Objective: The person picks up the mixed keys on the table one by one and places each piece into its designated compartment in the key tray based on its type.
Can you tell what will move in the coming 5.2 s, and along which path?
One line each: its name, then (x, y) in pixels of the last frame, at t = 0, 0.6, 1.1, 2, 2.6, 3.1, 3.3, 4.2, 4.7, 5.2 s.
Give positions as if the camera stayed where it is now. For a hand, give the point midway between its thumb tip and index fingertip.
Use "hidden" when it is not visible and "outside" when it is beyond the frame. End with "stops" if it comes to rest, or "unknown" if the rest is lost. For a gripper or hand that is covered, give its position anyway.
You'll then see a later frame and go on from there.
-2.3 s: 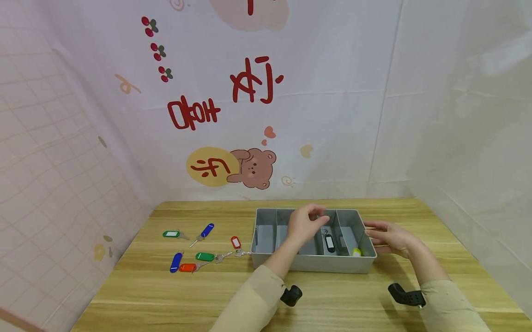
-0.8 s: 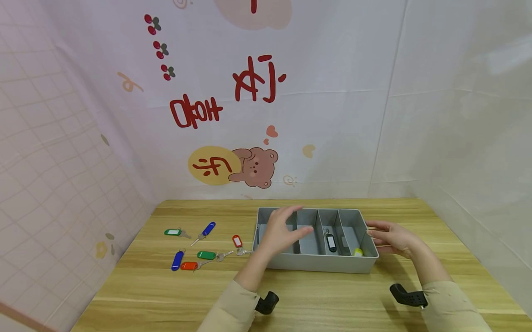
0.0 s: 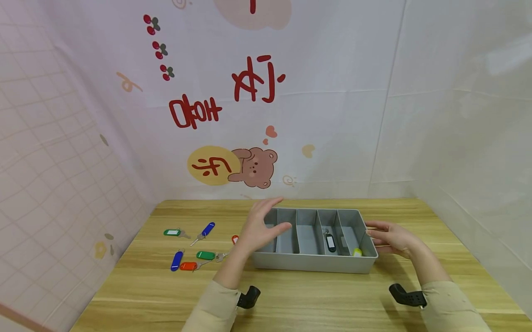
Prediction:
key with red tag and white label: (235, 240) (235, 240) (235, 240) (235, 240) (235, 240) (235, 240) (235, 240) (240, 249) (240, 250) (241, 243)
left hand: (288, 213) (273, 214) (260, 221) (247, 239) (246, 249) (245, 251) (245, 251) (241, 251) (240, 247) (241, 238)

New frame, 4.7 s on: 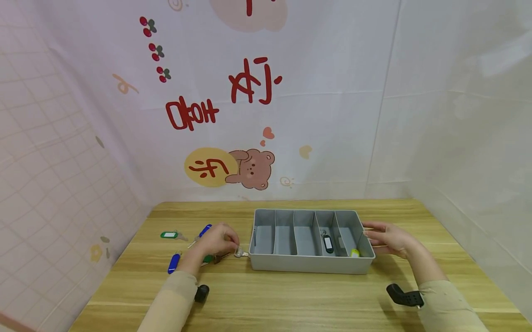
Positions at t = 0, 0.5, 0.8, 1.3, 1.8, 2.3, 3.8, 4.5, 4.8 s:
key with red tag and white label: (237, 252) (239, 244) (236, 241) (234, 234) (236, 229) (241, 224) (282, 222) (297, 222) (302, 222)
left hand: (238, 249) (239, 240) (238, 235) (235, 227) (236, 221) (241, 216) (283, 212) (301, 212) (306, 212)

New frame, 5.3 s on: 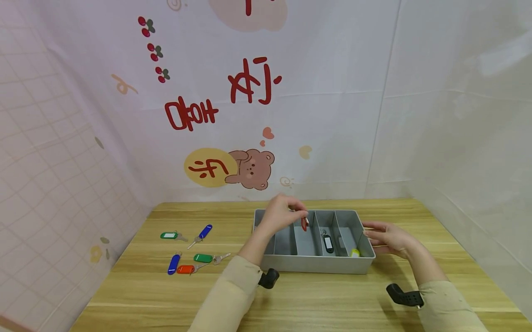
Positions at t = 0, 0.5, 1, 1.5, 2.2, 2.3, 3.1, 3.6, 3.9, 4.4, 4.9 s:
key with red tag and white label: (304, 223) (306, 225) (306, 227) (310, 248) stops
left hand: (308, 214) (310, 215) (311, 219) (310, 217) (307, 219) (307, 219) (306, 224) (299, 233) (292, 236) (280, 237) (265, 237)

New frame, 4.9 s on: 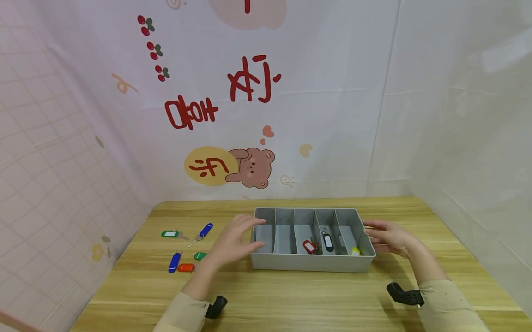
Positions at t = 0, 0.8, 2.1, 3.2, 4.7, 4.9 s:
left hand: (265, 235) (234, 246) (198, 266) (193, 271) stops

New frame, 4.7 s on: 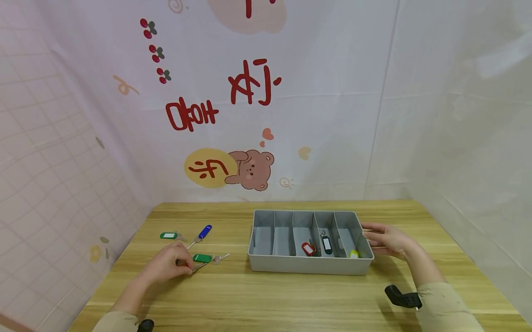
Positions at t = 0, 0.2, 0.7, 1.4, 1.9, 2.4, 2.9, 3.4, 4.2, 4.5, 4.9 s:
key with orange-red tag: (194, 269) (194, 269) (197, 268) (206, 259) (219, 253) (236, 238) (251, 230) (267, 227) (287, 221) (292, 221) (298, 220)
left hand: (192, 273) (192, 272) (195, 265) (206, 252) (218, 245) (235, 230) (252, 221) (268, 216) (291, 212) (297, 210) (302, 210)

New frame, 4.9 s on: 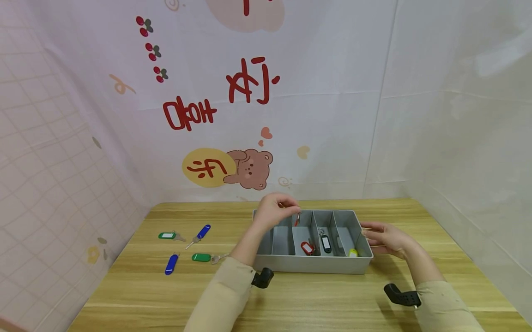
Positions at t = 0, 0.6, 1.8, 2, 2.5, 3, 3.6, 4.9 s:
key with orange-red tag: (297, 219) (303, 221) (298, 244) stops
left hand: (301, 210) (306, 211) (303, 212) (303, 213) (302, 217) (302, 221) (295, 226) (252, 234)

